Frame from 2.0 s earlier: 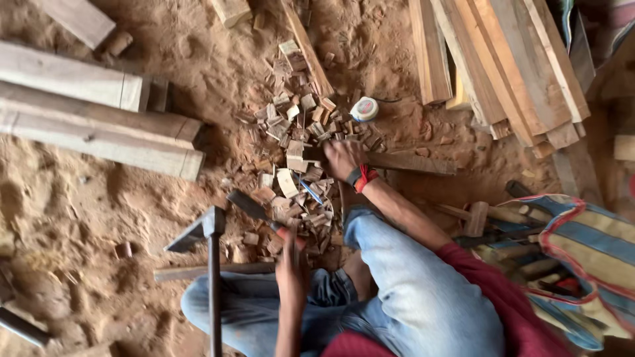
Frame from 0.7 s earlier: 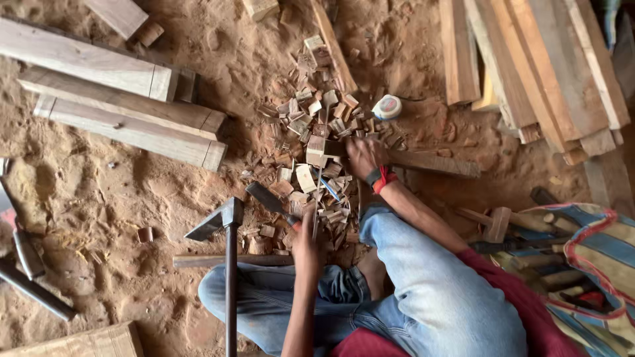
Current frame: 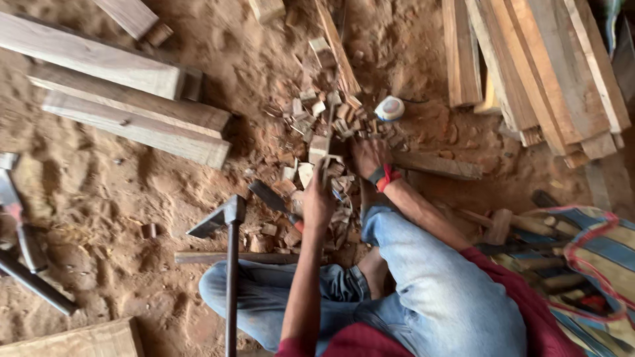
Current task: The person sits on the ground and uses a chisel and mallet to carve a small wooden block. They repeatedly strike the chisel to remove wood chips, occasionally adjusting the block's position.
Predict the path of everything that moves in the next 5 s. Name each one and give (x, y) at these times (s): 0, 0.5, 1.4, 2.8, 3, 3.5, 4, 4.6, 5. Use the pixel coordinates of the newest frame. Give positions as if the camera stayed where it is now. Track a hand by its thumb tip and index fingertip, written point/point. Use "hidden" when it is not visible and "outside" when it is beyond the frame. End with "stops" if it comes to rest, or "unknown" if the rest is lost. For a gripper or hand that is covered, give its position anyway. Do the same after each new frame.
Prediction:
hand saw with cream handle: (332, 107) (332, 111) (321, 161) (320, 170) (319, 174) (329, 167) (340, 161) (336, 167) (334, 154)
left hand: (327, 185)/(318, 162) (330, 173)/(318, 148) (318, 220)/(308, 193) (318, 240)/(309, 214) (316, 230)/(308, 206) (328, 248)/(318, 223) (344, 239)/(332, 208) (332, 253)/(324, 222) (330, 228)/(322, 201)
right hand: (353, 149)/(354, 149) (351, 140)/(361, 140) (346, 144)/(344, 135) (348, 147)/(342, 138) (348, 143)/(345, 138) (351, 147)/(354, 136) (352, 151)/(361, 131) (352, 150)/(350, 129) (350, 150)/(357, 133)

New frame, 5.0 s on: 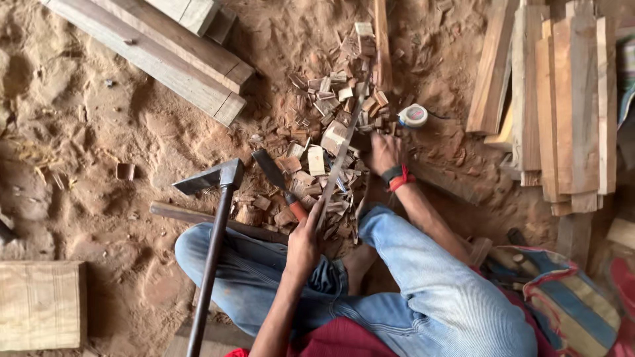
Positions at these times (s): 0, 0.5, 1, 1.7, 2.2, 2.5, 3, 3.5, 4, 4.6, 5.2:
hand saw with cream handle: (345, 147) (352, 133) (358, 110) (326, 181) (60, 218) (91, 176) (105, 164) (107, 167) (108, 165) (104, 165) (111, 166)
wooden plank with tenon ends: (417, 171) (417, 170) (418, 171) (406, 164) (406, 155) (407, 155) (419, 186) (415, 189) (402, 181) stops
left hand: (321, 220)/(322, 191) (327, 204)/(323, 179) (338, 176)/(340, 145) (330, 196)/(323, 179) (132, 262)/(116, 255) (151, 225)/(125, 217) (182, 226)/(149, 212) (183, 225)/(150, 211) (183, 225)/(149, 212) (180, 224)/(146, 212) (224, 218)/(205, 202)
right hand: (359, 148)/(370, 133) (362, 139)/(363, 132) (364, 144)/(370, 134) (354, 146)/(361, 127) (356, 140)/(368, 119) (369, 153)/(377, 121) (411, 192)/(394, 165) (401, 197)/(391, 171) (401, 183)/(394, 179) (401, 190)/(391, 155) (395, 139)/(392, 125)

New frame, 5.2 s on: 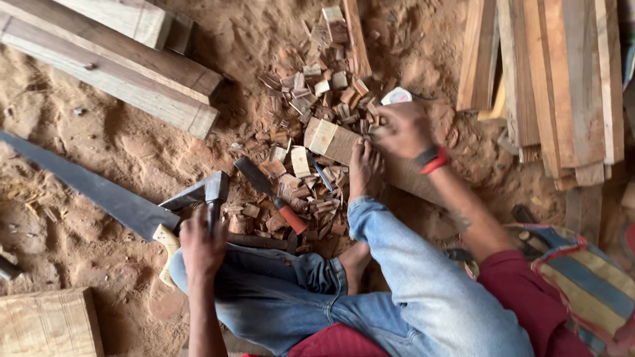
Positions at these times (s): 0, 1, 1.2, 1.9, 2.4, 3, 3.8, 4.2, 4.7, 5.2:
wide chisel with orange handle: (273, 197) (337, 91) (345, 92) (332, 103) (323, 108) (317, 111) (311, 132) (351, 98) (353, 101) (342, 104)
steel adze with long dark handle: (211, 220) (210, 218) (210, 218) (213, 214) (94, 93) (164, 94) (194, 179) (163, 222) (165, 252) (179, 249)
left hand: (219, 226)/(199, 211) (225, 215)/(204, 206) (222, 217)/(206, 214) (227, 210)/(216, 206) (142, 125)/(104, 93) (194, 108)/(158, 81) (252, 157)/(241, 168) (217, 188)/(204, 192) (205, 212)/(191, 211) (220, 213)/(205, 212)
right hand: (382, 125)/(378, 110) (332, 88)/(335, 81) (337, 74)/(342, 80) (313, 94)/(318, 97) (302, 107)/(310, 107) (298, 115)/(306, 114) (307, 105)/(315, 115) (339, 84)/(349, 94) (340, 87)/(346, 95) (325, 91)/(333, 99)

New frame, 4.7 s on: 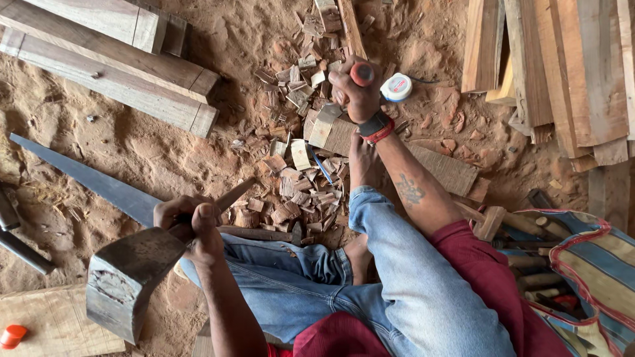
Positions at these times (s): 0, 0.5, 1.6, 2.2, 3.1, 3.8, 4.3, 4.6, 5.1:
wide chisel with orange handle: (348, 89) (338, 93) (324, 101) (317, 109) (289, 105) (394, 121) (387, 119) (367, 83) (340, 91)
steel adze with long dark handle: (164, 246) (177, 243) (72, 294) (279, 116) (160, 197) (141, 242) (137, 245) (138, 248) (139, 255)
left hand: (202, 207)/(189, 206) (215, 207)/(203, 206) (106, 262)/(112, 254) (296, 148)/(279, 135) (212, 164)/(205, 177) (187, 195)/(179, 204) (180, 196)/(173, 207) (183, 198)/(174, 209) (183, 205)/(173, 214)
right hand: (333, 75)/(340, 83) (319, 81)/(327, 88) (305, 102)/(313, 102) (299, 114)/(310, 112) (270, 109)/(284, 109) (353, 142)/(359, 130) (349, 150)/(360, 128) (347, 89)/(359, 63) (319, 78)/(333, 79)

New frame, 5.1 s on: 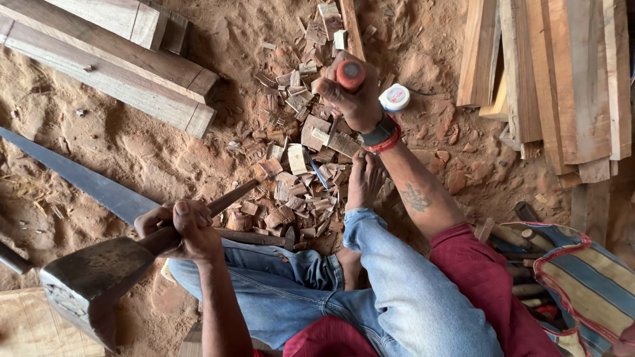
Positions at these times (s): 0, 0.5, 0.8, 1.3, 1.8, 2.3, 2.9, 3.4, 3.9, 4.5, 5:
wide chisel with orange handle: (342, 99) (343, 101) (337, 102) (332, 122) (331, 110) (335, 115) (337, 117) (330, 113) (332, 109) (328, 108) (328, 115)
steel adze with long dark handle: (129, 258) (129, 259) (127, 259) (148, 222) (154, 205) (177, 194) (256, 138) (225, 141) (135, 150) (269, 122) (30, 211)
left hand: (177, 207)/(166, 216) (177, 207)/(167, 216) (177, 207)/(166, 217) (200, 187)/(188, 190) (207, 173)/(194, 177) (234, 173)/(228, 174) (250, 163)/(247, 145) (99, 235)/(59, 209) (252, 242)/(228, 221) (288, 169)/(275, 157) (201, 153)/(182, 138)
right hand: (323, 86)/(335, 87) (324, 83)/(335, 87) (318, 88)/(327, 88) (304, 125)/(321, 121) (303, 111)/(317, 108) (309, 119)/(324, 118) (312, 118)/(325, 98) (304, 119)/(316, 119) (308, 113)/(319, 107) (305, 116)/(314, 111) (307, 117)/(317, 116)

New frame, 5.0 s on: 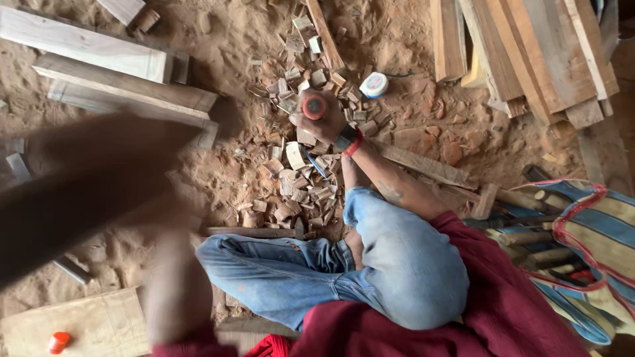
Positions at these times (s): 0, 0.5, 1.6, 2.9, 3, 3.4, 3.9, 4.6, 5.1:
wooden plank with tenon ends: (399, 157) (399, 157) (396, 155) (337, 148) stops
wide chisel with orange handle: (315, 112) (308, 89) (368, 101) (294, 106) (294, 108) (288, 116) (296, 116) (295, 117) (269, 92)
steel adze with long dark handle: (74, 198) (211, 174) (205, 237) (216, 265) (215, 263) (139, 192) (236, 150) (277, 212) (276, 211)
left hand: (198, 149)/(179, 137) (246, 183)/(237, 174) (242, 179)/(246, 202) (244, 200)/(230, 208) (232, 205)/(220, 213) (196, 171)/(190, 179) (255, 174)/(247, 172) (291, 219)/(287, 216) (292, 215)/(287, 215)
right hand: (296, 117)/(305, 115) (302, 81)/(307, 89) (347, 142)/(354, 126) (251, 100)/(263, 86) (250, 104)/(261, 88) (249, 116)/(257, 102) (260, 114)/(262, 101) (258, 113)/(266, 101) (242, 102)/(241, 86)

